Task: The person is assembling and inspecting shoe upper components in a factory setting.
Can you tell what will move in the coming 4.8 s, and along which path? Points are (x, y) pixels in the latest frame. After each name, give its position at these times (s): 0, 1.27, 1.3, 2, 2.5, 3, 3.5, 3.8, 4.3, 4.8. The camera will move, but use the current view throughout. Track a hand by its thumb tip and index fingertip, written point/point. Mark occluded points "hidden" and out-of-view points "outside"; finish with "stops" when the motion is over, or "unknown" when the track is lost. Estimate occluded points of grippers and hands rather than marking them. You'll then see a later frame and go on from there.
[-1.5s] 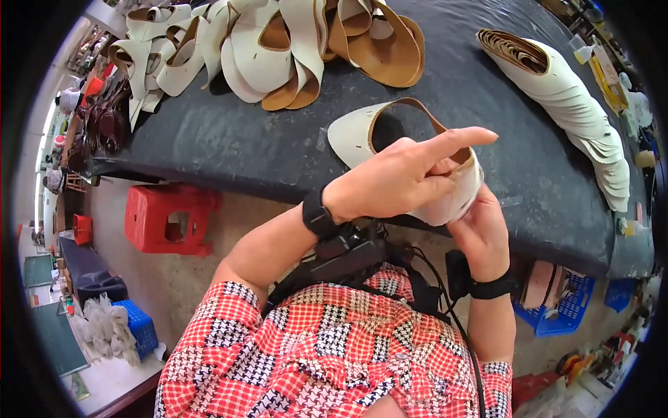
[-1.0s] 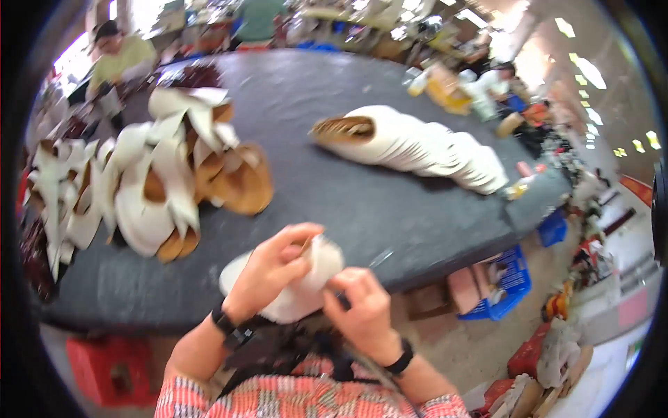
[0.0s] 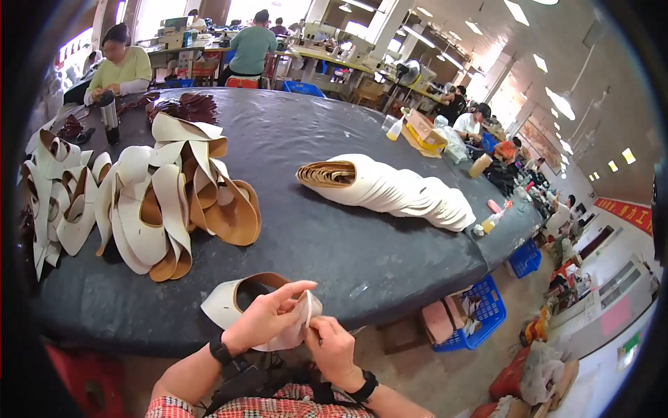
white shoe upper with tan lining: (257, 305) (256, 306) (256, 303) (254, 307) (251, 309) (246, 309) (240, 309) (246, 308) (244, 316) (243, 308)
left hand: (302, 315)/(312, 285) (302, 303)/(316, 266) (300, 306)/(317, 270) (301, 315)/(298, 287) (300, 318)/(298, 295) (292, 323)/(290, 298) (294, 326)/(296, 301) (282, 327)/(282, 305) (287, 332)/(284, 311) (287, 324)/(284, 302)
right hand: (309, 325)/(314, 321) (340, 308)/(343, 310) (346, 303)/(348, 308) (325, 327)/(317, 291) (323, 310)/(322, 305) (318, 311)/(317, 307) (303, 309)/(302, 297) (317, 319)/(331, 295) (301, 325)/(300, 316) (298, 329)/(296, 319)

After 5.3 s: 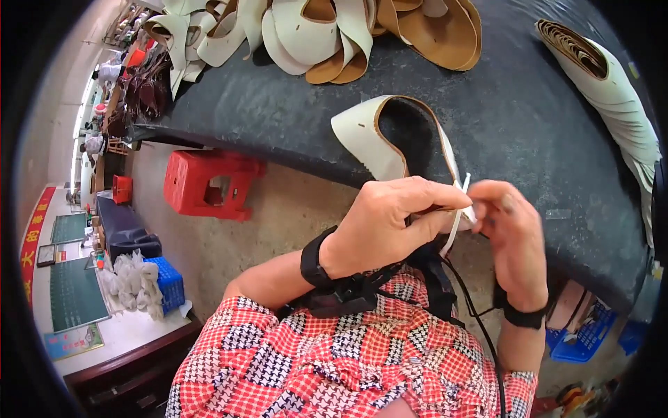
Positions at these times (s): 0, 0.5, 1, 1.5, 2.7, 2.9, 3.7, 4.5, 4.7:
white shoe upper with tan lining: (399, 146) (393, 157) (401, 164) (398, 144) (369, 137) (372, 138) (376, 134) (403, 128) (397, 120)
left hand: (446, 217)/(459, 202) (441, 219)/(453, 198) (463, 215)/(464, 206) (464, 184)/(468, 169) (392, 211)/(404, 198) (398, 211)/(410, 199) (405, 199)/(414, 186) (454, 162)/(469, 160) (454, 149)/(468, 148)
right hand: (497, 198)/(477, 193) (472, 193)/(471, 188) (467, 223)/(476, 210) (466, 206)/(480, 203) (441, 161)/(441, 157) (442, 169)/(448, 156) (504, 132)/(504, 125) (453, 208)/(460, 192) (450, 194)/(453, 177)

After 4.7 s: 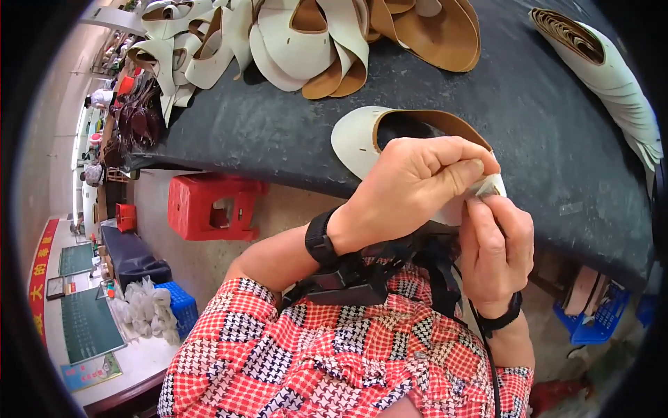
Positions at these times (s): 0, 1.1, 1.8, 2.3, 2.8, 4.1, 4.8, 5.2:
white shoe upper with tan lining: (412, 141) (371, 171) (364, 166) (361, 159) (359, 148) (413, 152) (539, 51) (563, 39)
left hand: (475, 169)/(488, 165) (386, 236)/(382, 176) (391, 236)/(397, 174) (389, 223)/(392, 166) (378, 207)/(382, 151) (140, 392)/(99, 375) (489, 111)/(482, 93) (496, 1)/outside
right hand: (471, 213)/(476, 199) (441, 183)/(432, 166) (424, 229)/(421, 226) (416, 202)/(414, 201) (411, 188)/(410, 190) (493, 146)/(465, 144) (559, 38)/(539, 10) (567, 67)/(568, 57)

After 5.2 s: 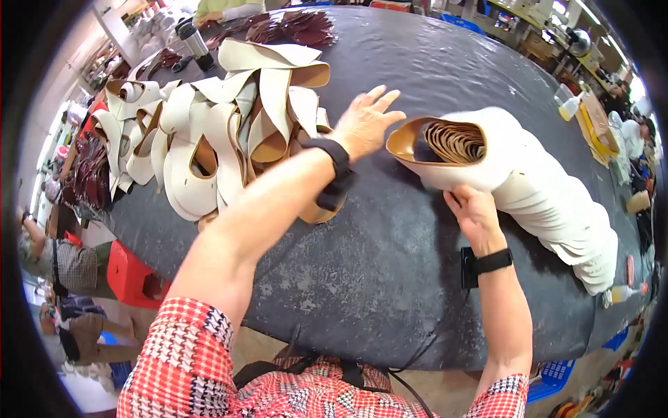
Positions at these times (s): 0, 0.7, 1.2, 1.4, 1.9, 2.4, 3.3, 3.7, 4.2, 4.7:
white shoe upper with tan lining: (459, 148) (474, 145) (460, 141) stops
white shoe upper with tan lining: hidden hidden hidden hidden (261, 76) (230, 175) (287, 283) (318, 279) (296, 309) (306, 295)
open white and tan shoe upper: hidden hidden hidden hidden hidden (226, 115) (205, 236) (221, 265) stops
loose pile of white and tan shoe uppers: (245, 131) (245, 131) (245, 131) (238, 137) (245, 150) (227, 139) (239, 155) stops
left hand: (380, 124)/(394, 114) (413, 100)/(404, 101) (212, 191)/(208, 151) (215, 196)/(215, 161) (225, 197)/(226, 180) (225, 177)/(230, 160) (227, 297)/(233, 253) (296, 316)/(291, 279) (257, 309)/(267, 291) (264, 322)/(266, 304)
right hand: (455, 185)/(460, 170) (458, 184)/(452, 185) (364, 82)/(367, 72) (292, 60)/(322, 28) (259, 90)/(272, 81) (256, 184)/(234, 171) (321, 243)/(300, 229) (331, 243)/(328, 228) (298, 338)/(297, 321) (284, 322)/(283, 313)

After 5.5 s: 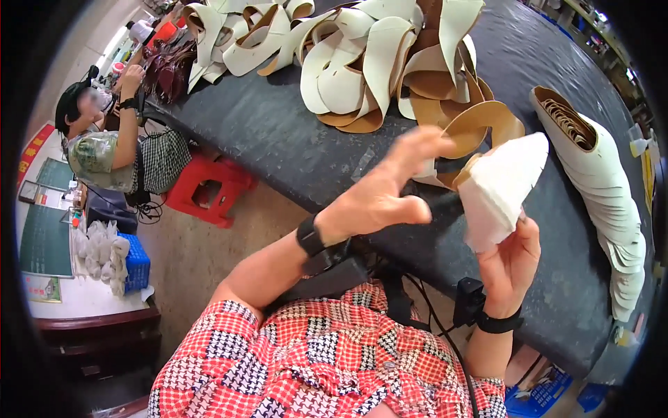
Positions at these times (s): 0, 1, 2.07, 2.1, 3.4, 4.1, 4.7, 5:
white shoe upper with tan lining: (501, 188) (453, 215) (418, 216) (417, 215) (423, 200) (405, 200) stops
left hand: (435, 217)/(438, 126) (465, 214)/(478, 162) (408, 237)/(406, 224) (408, 237)/(406, 224) (423, 240)/(439, 236) (428, 175)/(437, 174) (442, 170)/(444, 178) (445, 174)/(444, 177)
right hand: (523, 216)/(507, 183) (488, 233)/(491, 237) (462, 210)/(451, 216) (461, 208)/(450, 215) (413, 256)/(415, 255) (431, 208)/(437, 204) (411, 221)/(411, 206) (409, 216)/(406, 201)

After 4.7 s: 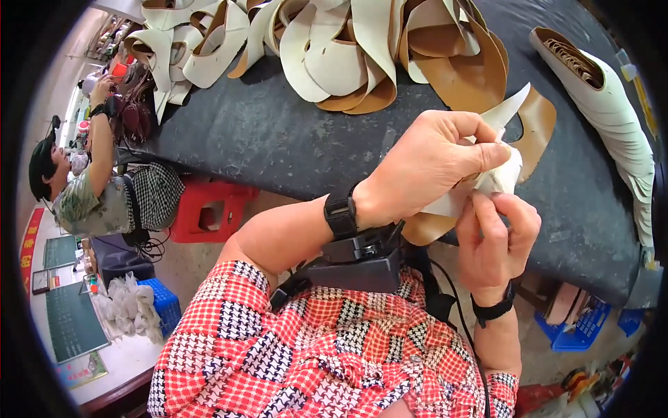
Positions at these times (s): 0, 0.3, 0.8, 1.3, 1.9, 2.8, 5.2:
white shoe upper with tan lining: (464, 188) (460, 186) (461, 188) (460, 205) (470, 195) (488, 199) (631, 126)
left hand: (505, 148)/(503, 155) (503, 150)/(499, 152) (482, 205)/(483, 190) (463, 213)/(481, 175) (462, 222)/(476, 166) (487, 204)/(509, 127) unknown
right hand: (468, 205)/(475, 195) (463, 200)/(465, 188) (496, 194)/(495, 183) (488, 200)/(487, 200) (495, 203)/(502, 197) (554, 190)/(509, 161) unknown

